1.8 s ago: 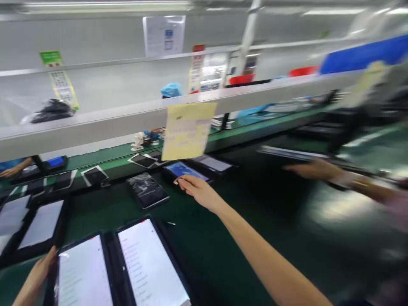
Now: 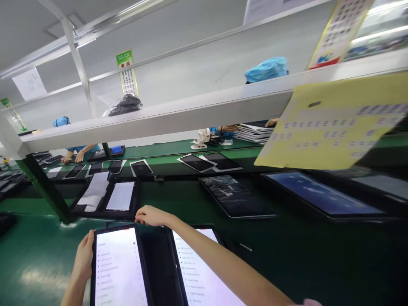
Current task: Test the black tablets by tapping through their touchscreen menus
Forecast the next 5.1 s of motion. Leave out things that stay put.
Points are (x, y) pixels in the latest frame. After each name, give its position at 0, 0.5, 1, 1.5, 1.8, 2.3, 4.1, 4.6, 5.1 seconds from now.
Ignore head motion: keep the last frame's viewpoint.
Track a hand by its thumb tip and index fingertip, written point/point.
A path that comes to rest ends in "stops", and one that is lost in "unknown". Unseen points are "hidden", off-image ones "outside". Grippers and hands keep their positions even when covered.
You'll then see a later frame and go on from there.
black tablet with lit screen: (120, 274) (135, 275) (181, 282) stops
left hand: (96, 231)/(99, 235) (116, 224)/(118, 225) unknown
right hand: (135, 220)/(138, 224) (159, 218)/(157, 217) outside/(242, 275) outside outside outside outside/(323, 305) outside outside

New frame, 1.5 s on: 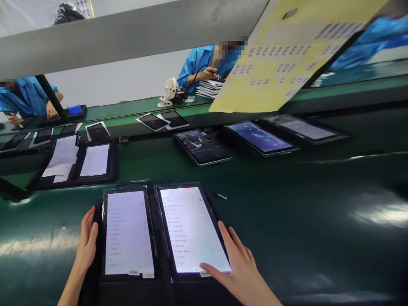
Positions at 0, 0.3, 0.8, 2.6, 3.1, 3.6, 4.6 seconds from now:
left hand: (93, 222)/(91, 209) (118, 252)/(105, 223) (128, 262)/(110, 228) unknown
right hand: (202, 256)/(220, 224) (214, 253)/(227, 226) (217, 248)/(225, 223) (217, 225)/(222, 212) (218, 228)/(219, 216) (218, 233)/(221, 223) (217, 235)/(221, 224)

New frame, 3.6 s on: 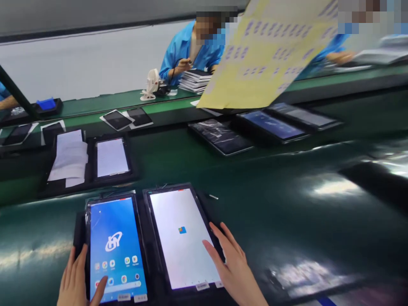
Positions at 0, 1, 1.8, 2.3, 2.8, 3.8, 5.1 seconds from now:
left hand: (99, 278)/(85, 250) (101, 277)/(87, 250) (101, 275)/(87, 247) (101, 275)/(87, 247) (101, 275)/(86, 247) (111, 281)/(88, 250) (108, 248)/(98, 229)
right hand: (208, 242)/(209, 227) (207, 244)/(209, 228) (201, 256)/(210, 224) (201, 253)/(209, 224) (201, 253)/(209, 224) (205, 251)/(211, 226) (205, 239)/(200, 225)

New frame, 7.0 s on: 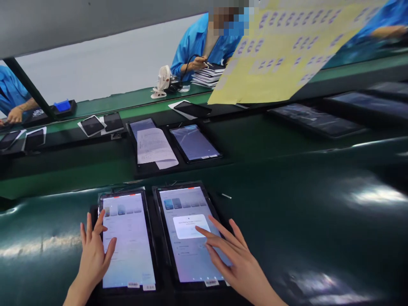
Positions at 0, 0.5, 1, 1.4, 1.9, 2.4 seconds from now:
left hand: (111, 237)/(109, 233) (127, 230)/(124, 221) (127, 224)/(122, 217) (135, 232)/(130, 228) (129, 234)/(124, 222) (97, 239)/(95, 231)
right hand: (208, 247)/(203, 248) (211, 245)/(208, 247) (214, 230)/(205, 227) (185, 233)/(176, 231) (210, 220)/(204, 221) (186, 232)/(175, 229)

